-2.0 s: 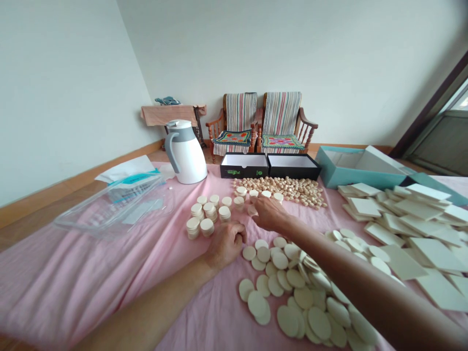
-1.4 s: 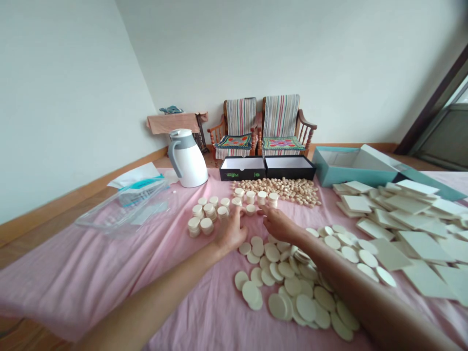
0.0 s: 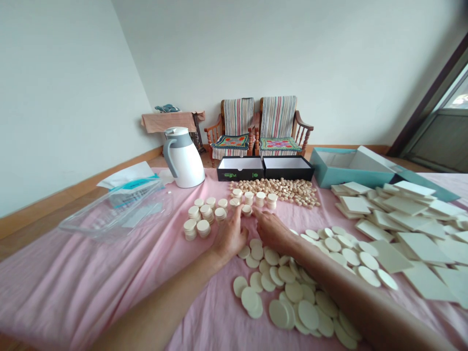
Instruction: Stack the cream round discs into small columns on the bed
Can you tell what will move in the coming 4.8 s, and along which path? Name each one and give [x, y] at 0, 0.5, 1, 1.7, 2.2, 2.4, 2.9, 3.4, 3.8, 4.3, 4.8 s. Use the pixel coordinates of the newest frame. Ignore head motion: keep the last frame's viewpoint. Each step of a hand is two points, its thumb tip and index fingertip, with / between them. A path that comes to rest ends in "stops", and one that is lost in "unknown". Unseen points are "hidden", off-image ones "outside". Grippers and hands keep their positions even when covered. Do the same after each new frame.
cream round disc: [244, 252] [244, 252] [243, 247] [240, 262] [244, 206] hidden hidden hidden [237, 202] hidden hidden
cream round disc: [256, 244] [256, 244] [256, 244] [256, 244] [256, 244] [256, 244] [256, 244] [256, 244] [256, 244] [247, 219] [245, 205]
left hand: [241, 228]/[247, 205] [241, 263]/[250, 250] [244, 265]/[250, 254] [239, 275]/[246, 261] [249, 213]/[246, 205] [253, 213]/[249, 204] [254, 212]/[249, 206] [250, 210]/[249, 206] [250, 240]/[268, 238] [250, 224]/[255, 217] [249, 209]/[250, 204]
right hand: [262, 225]/[252, 212] [284, 227]/[272, 217] [293, 229]/[281, 221] [292, 229]/[281, 223] [291, 229]/[281, 224] stops

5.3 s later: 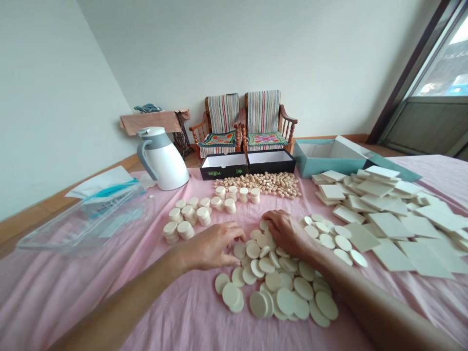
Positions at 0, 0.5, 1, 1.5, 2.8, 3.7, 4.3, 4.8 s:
cream round disc: [240, 250] [224, 198] hidden hidden hidden hidden hidden hidden
cream round disc: hidden hidden hidden [257, 234] [245, 208] hidden hidden hidden
cream round disc: hidden hidden hidden [266, 224] [265, 224] [240, 206] stops
cream round disc: hidden hidden hidden hidden hidden hidden [262, 228] [247, 207]
left hand: [241, 265]/[244, 248] [229, 204]/[231, 200] unknown
right hand: [270, 222]/[262, 222] [270, 223]/[262, 222] [271, 221]/[262, 220] [281, 213]/[273, 211] [267, 224]/[263, 220] [242, 209]/[241, 206] [265, 230]/[258, 224] [248, 210]/[244, 206]

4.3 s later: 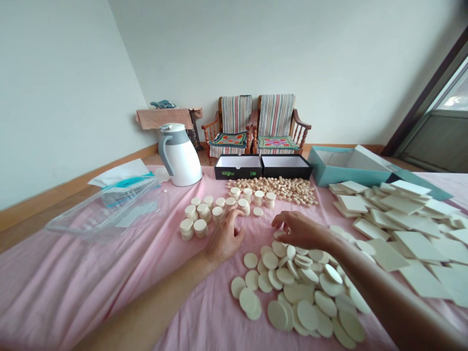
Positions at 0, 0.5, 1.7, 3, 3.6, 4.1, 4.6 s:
cream round disc: [279, 234] [263, 210] [258, 210] hidden hidden hidden hidden
cream round disc: hidden hidden hidden hidden [293, 234] [285, 226] [267, 211]
left hand: [238, 231]/[247, 219] [240, 231]/[248, 217] [238, 232]/[246, 224] [239, 234]/[246, 233] stops
right hand: [282, 236]/[274, 229] [265, 213]/[260, 209] [270, 212]/[264, 206] [262, 212]/[255, 207] [303, 237]/[290, 232] [297, 227]/[281, 220] [276, 218]/[263, 211]

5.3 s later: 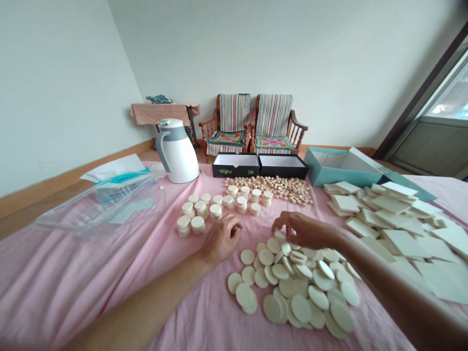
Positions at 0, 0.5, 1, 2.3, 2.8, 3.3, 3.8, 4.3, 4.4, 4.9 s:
cream round disc: [280, 235] [272, 224] [254, 204] [255, 203] hidden hidden hidden hidden hidden hidden
cream round disc: [273, 246] [273, 246] [273, 246] [271, 243] [256, 202] [255, 202] [255, 202] hidden hidden hidden
cream round disc: hidden hidden hidden hidden [273, 241] [273, 241] [270, 232] [253, 198] stops
right hand: [294, 235]/[275, 233] [279, 230]/[268, 224] [258, 207]/[255, 205] [281, 250]/[262, 245] [258, 205]/[256, 205] [274, 225]/[269, 221] [271, 236]/[266, 232] [253, 201]/[258, 204] [253, 200]/[259, 204] [280, 234]/[270, 228]

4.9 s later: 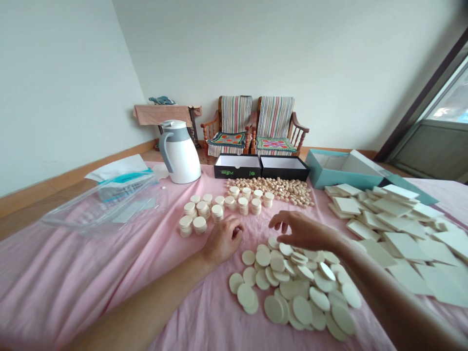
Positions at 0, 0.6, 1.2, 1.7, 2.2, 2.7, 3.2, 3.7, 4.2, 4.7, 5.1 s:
cream round disc: hidden [284, 244] [271, 210] hidden hidden hidden hidden [270, 211] [270, 211] hidden hidden
cream round disc: [274, 242] [275, 243] [272, 234] [272, 234] [272, 234] [272, 234] [272, 234] [273, 233] [274, 208] [270, 211] [269, 211]
left hand: [238, 233]/[245, 234] [239, 232]/[245, 233] [238, 233]/[246, 233] [249, 232]/[261, 221] [251, 228]/[261, 218] [251, 228]/[261, 218] [251, 228]/[262, 216] [248, 236]/[255, 234] [248, 237]/[254, 237] stops
right hand: [281, 235]/[272, 229] [285, 250]/[267, 242] [276, 213]/[273, 213] [269, 214]/[263, 213] [268, 218]/[262, 219] [269, 213]/[261, 208] [269, 214]/[259, 205] [283, 237]/[268, 229] [276, 211]/[274, 209] [273, 215]/[269, 211] [271, 215]/[271, 212]

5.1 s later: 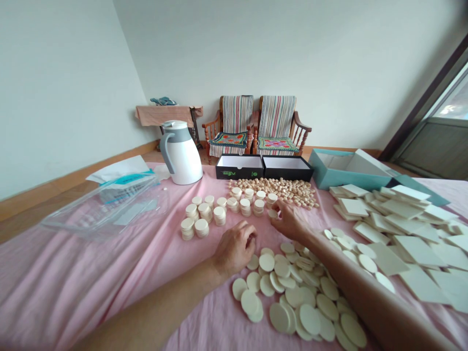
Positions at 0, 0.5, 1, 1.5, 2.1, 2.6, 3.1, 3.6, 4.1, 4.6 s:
cream round disc: [287, 248] [287, 246] [281, 230] [282, 224] [272, 211] stops
cream round disc: [267, 262] [267, 262] [267, 262] [267, 262] [267, 262] [267, 262] [268, 263] [263, 234] [265, 238] [263, 239]
left hand: [250, 240]/[257, 241] [250, 239]/[258, 240] [250, 240]/[258, 240] [250, 240]/[257, 240] [249, 240]/[257, 241] [250, 240]/[257, 241] [271, 279]/[279, 258] [268, 245]/[270, 232] [255, 235]/[259, 229] [237, 239]/[246, 237]
right hand: [274, 216]/[274, 213] [294, 250]/[281, 243] [285, 236]/[279, 230] [286, 228]/[279, 222] [275, 216]/[274, 212] [276, 217]/[273, 210] [296, 222]/[292, 219] [298, 224]/[291, 219] [286, 236]/[278, 231] [263, 245]/[263, 238]

